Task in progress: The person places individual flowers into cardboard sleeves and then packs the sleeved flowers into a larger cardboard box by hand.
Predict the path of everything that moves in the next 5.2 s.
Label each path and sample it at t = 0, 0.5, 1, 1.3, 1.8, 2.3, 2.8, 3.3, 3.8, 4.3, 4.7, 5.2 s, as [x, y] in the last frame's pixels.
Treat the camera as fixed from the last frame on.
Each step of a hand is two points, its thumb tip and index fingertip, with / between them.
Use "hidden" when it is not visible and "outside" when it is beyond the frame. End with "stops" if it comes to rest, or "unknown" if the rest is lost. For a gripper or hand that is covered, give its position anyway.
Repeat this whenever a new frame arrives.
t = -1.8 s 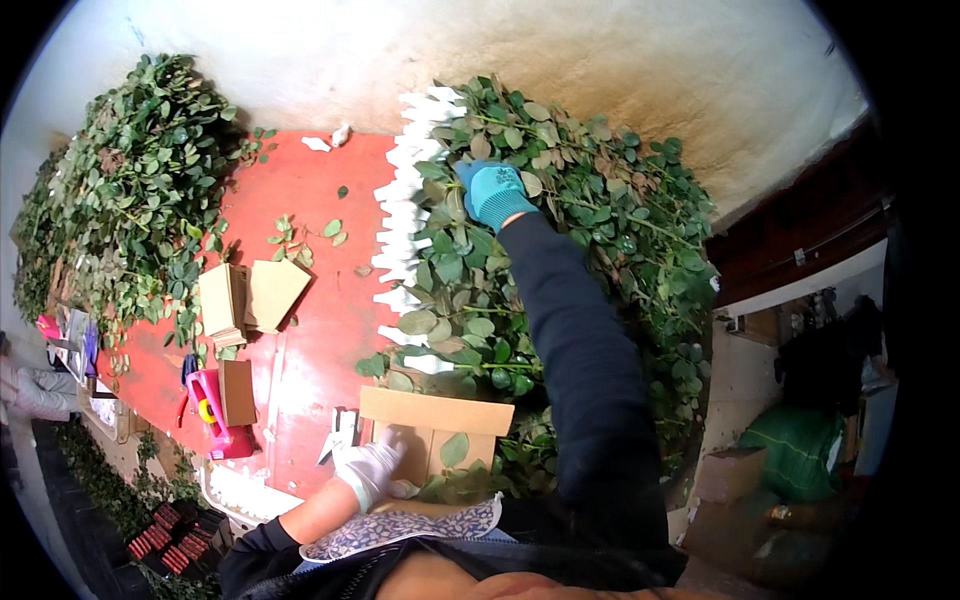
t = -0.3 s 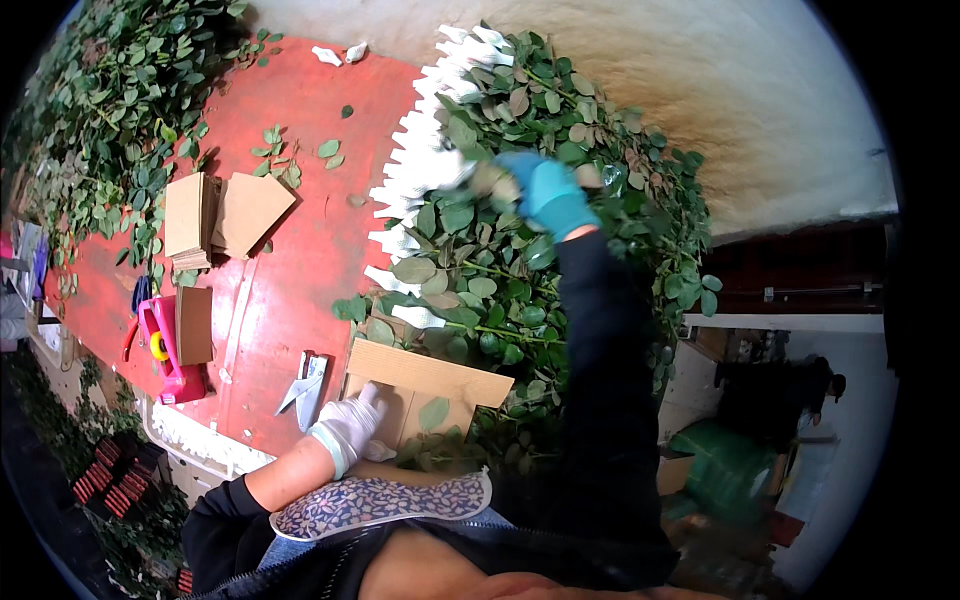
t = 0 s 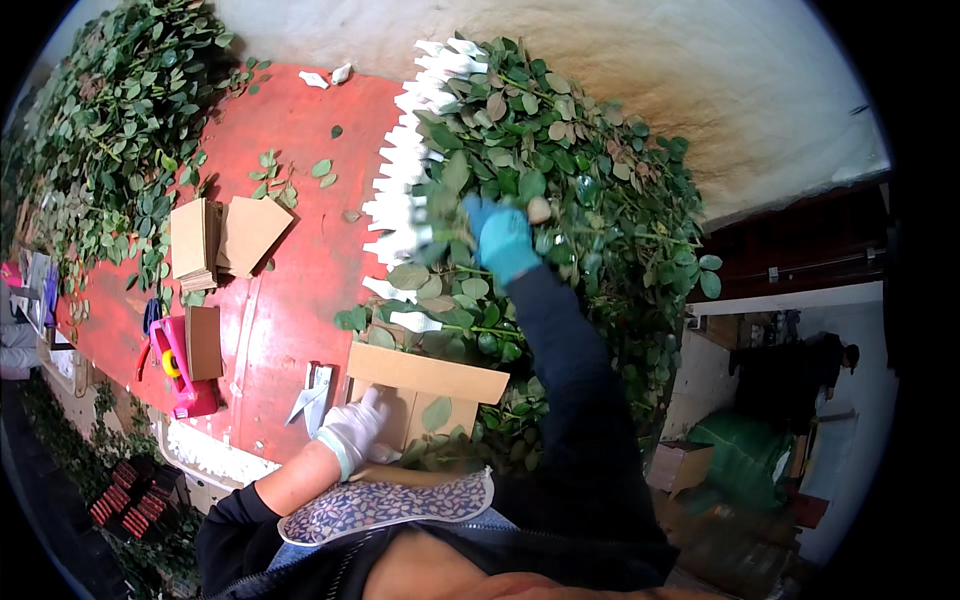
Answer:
bunch of white-netted roses: [480, 240] [499, 255] [671, 239] [783, 378] [617, 165] [478, 284] [475, 295] [475, 295] hidden hidden hidden hidden
leafy rose with white netted bud: hidden hidden hidden hidden hidden hidden hidden [488, 184] [470, 280] [458, 324] [458, 324] hidden
long-stemmed rose with white netted bud: hidden hidden hidden hidden hidden hidden hidden hidden hidden hidden [519, 182] [539, 283]
right hand: [462, 234]/[472, 214] [490, 243]/[493, 231] [711, 243]/[709, 220] [867, 413]/[878, 397] [615, 142]/[605, 102] [453, 292]/[457, 251] [461, 308]/[460, 255] [471, 184]/[491, 156] [458, 288]/[466, 263] [450, 326]/[452, 273] [512, 176]/[523, 177] [556, 295]/[565, 290]

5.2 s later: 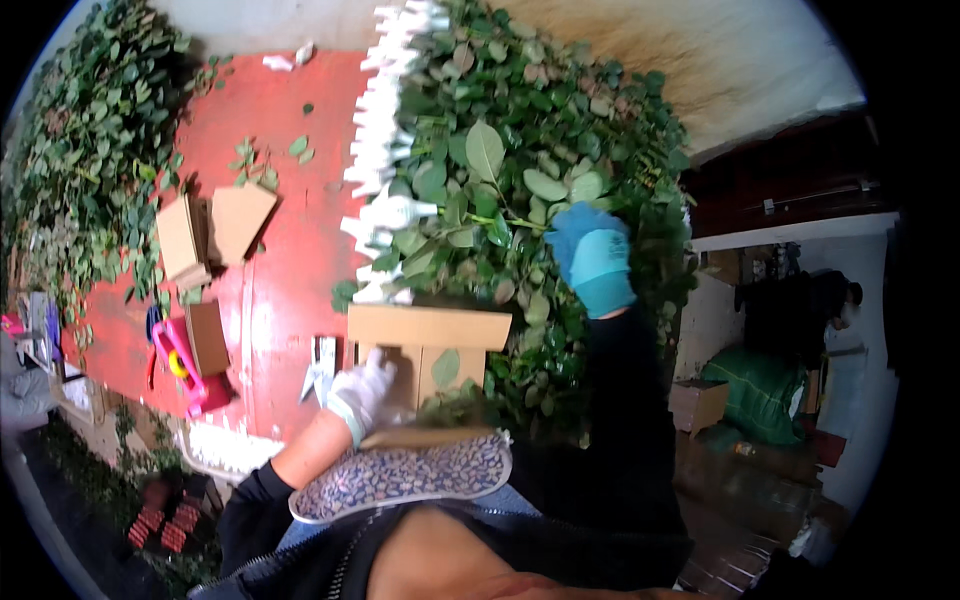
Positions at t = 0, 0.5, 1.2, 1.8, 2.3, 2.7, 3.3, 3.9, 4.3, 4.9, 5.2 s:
long-stemmed rose with white netted bud: [533, 225] [526, 389] [509, 364] [510, 368] [495, 392] [485, 394] [477, 403] stops
small bunch of white-netted roses: hidden hidden hidden hidden hidden hidden hidden [472, 170] [475, 169] [495, 206] [468, 209]
left hand: [397, 405]/[384, 372] [403, 407]/[393, 360] [382, 397]/[389, 360] [393, 404]/[386, 349] [393, 399]/[390, 355] [398, 419]/[399, 397] [404, 409]/[396, 403] [399, 415]/[400, 405] [401, 413]/[402, 402] [395, 423]/[393, 405] [403, 424]/[396, 409]
right hand: [552, 236]/[560, 230] [553, 397]/[563, 389] [537, 355]/[536, 352] [544, 360]/[543, 354] [519, 390]/[519, 382] [513, 387]/[515, 385] [492, 195]/[488, 172] [453, 161]/[454, 146] [466, 177]/[458, 158] [488, 204]/[478, 175] [480, 219]/[479, 209]

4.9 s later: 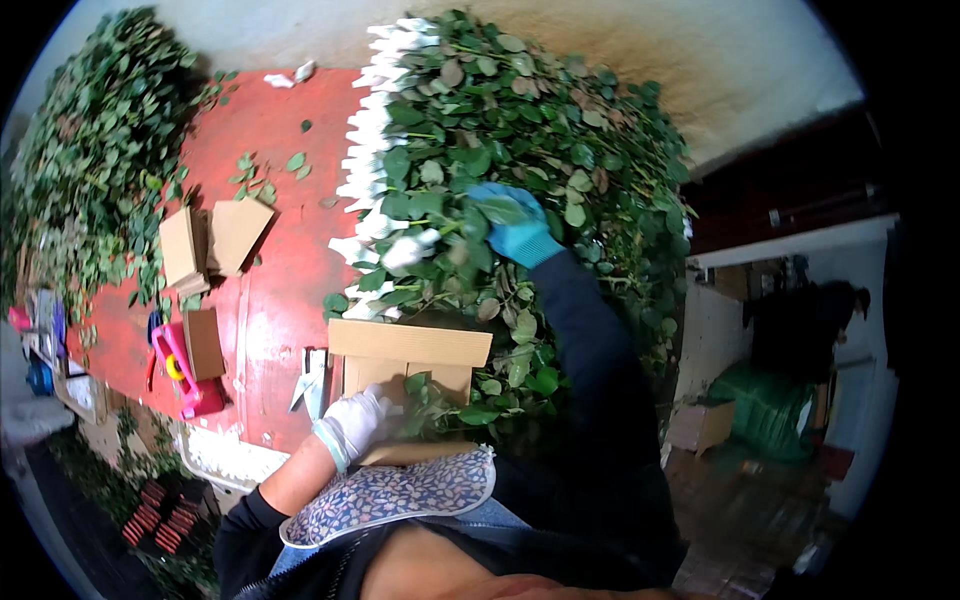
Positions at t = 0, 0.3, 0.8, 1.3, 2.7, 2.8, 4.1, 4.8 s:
small bunch of white-netted roses: [487, 222] [462, 225] [616, 203] [824, 339] [513, 71] [518, 64] [541, 55] [600, 25]
left hand: [382, 430]/[381, 413] [388, 431]/[382, 416] [393, 427]/[387, 408] [398, 425]/[397, 409] [387, 443]/[390, 430] [389, 445]/[391, 428] [386, 443]/[378, 423] [384, 443]/[377, 426]
right hand: [480, 220]/[471, 191] [474, 235]/[474, 225] [598, 201]/[606, 196] unknown

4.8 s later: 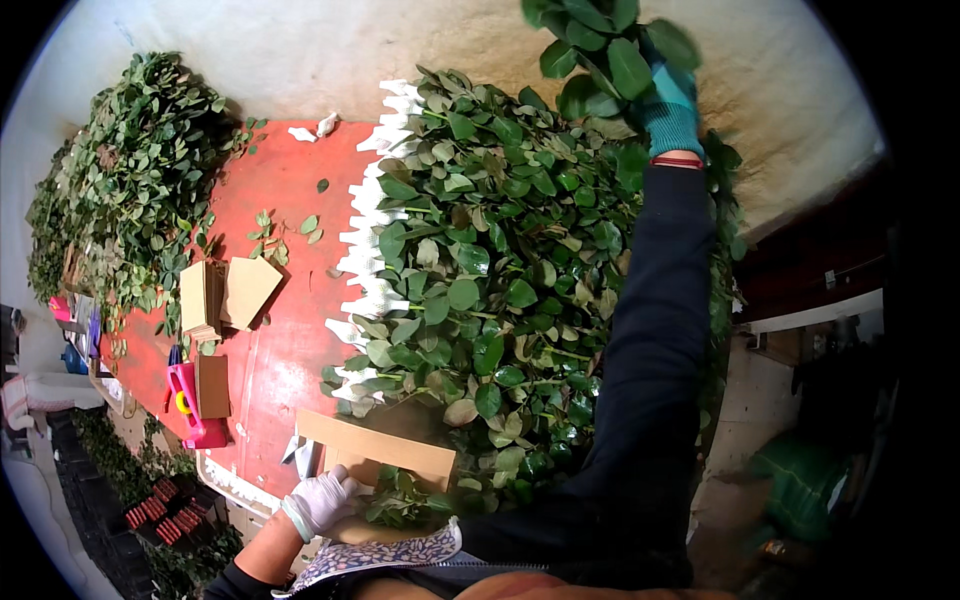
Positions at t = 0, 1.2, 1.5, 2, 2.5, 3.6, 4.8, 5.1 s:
small bunch of white-netted roses: [622, 67] [568, 179] [557, 227] [643, 149] [527, 187] [503, 143] [824, 210] [589, 62]
right hand: [608, 50]/[615, 40] [576, 198]/[570, 157] [574, 241]/[561, 211] [645, 173]/[645, 150] [540, 211]/[524, 154] [522, 159]/[516, 122] [787, 169]/[818, 144] [583, 102]/[597, 69]

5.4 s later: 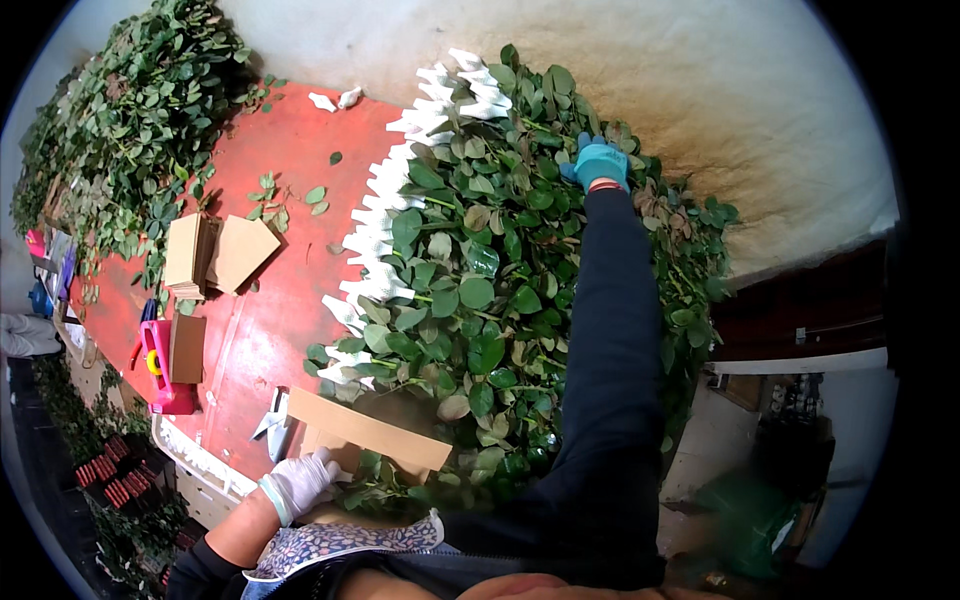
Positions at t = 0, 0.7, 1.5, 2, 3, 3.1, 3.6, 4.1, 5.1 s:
pair of leafy white-netted roses: hidden hidden hidden hidden hidden [540, 182] [541, 198] [527, 290] [468, 477]
right hand: [567, 163]/[587, 137] [526, 180]/[531, 167] [573, 185]/[560, 155] [588, 176]/[558, 145] [528, 176]/[535, 162] [531, 181]/[534, 169] [535, 199]/[533, 175] [543, 277]/[537, 264] [492, 488]/[497, 474]

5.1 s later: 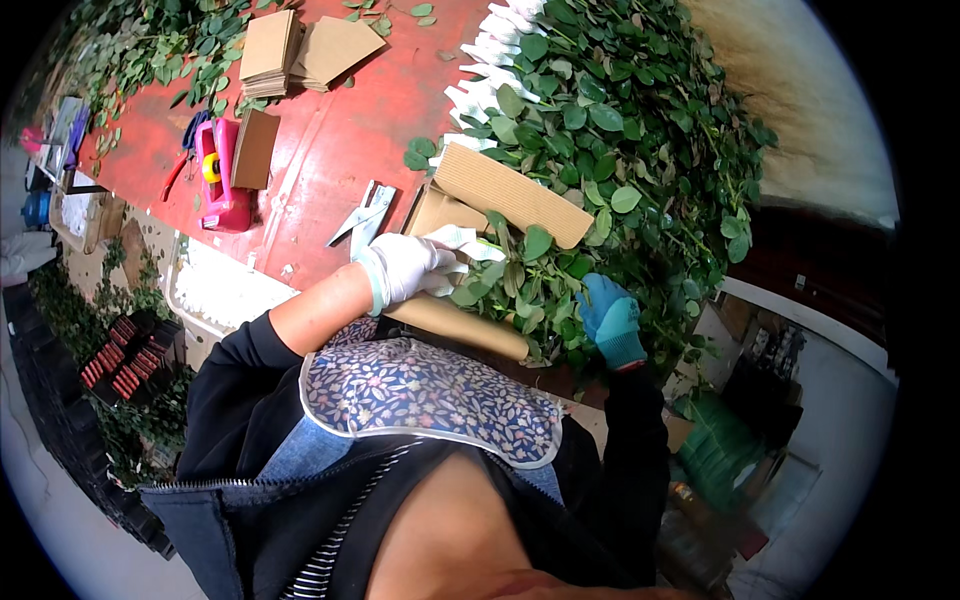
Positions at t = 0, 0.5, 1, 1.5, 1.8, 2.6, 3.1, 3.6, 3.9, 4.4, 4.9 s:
pair of leafy white-netted roses: [562, 285] [548, 269] [556, 268] [564, 277] [543, 274] [552, 272] stops
single leafy rose with netted pink bud: hidden hidden hidden hidden hidden hidden hidden [612, 52] [610, 53] [784, 112] [831, 274]
left hand: [443, 290]/[453, 274] [444, 285]/[454, 264] [440, 269]/[458, 256] [439, 264]/[465, 249] [449, 270]/[470, 251] [444, 275]/[463, 254] [434, 292]/[444, 265] [431, 288]/[453, 261] [434, 282]/[459, 257] [432, 284]/[452, 260] [457, 256]/[466, 249]
right hand: [581, 299]/[588, 284] [559, 283]/[562, 265] [584, 294]/[583, 273] [601, 291]/[592, 272] [577, 299]/[568, 280] [651, 98]/[656, 80] [660, 50]/[663, 45] [605, 40]/[615, 22] [598, 44]/[614, 28] [776, 109]/[774, 106] unknown

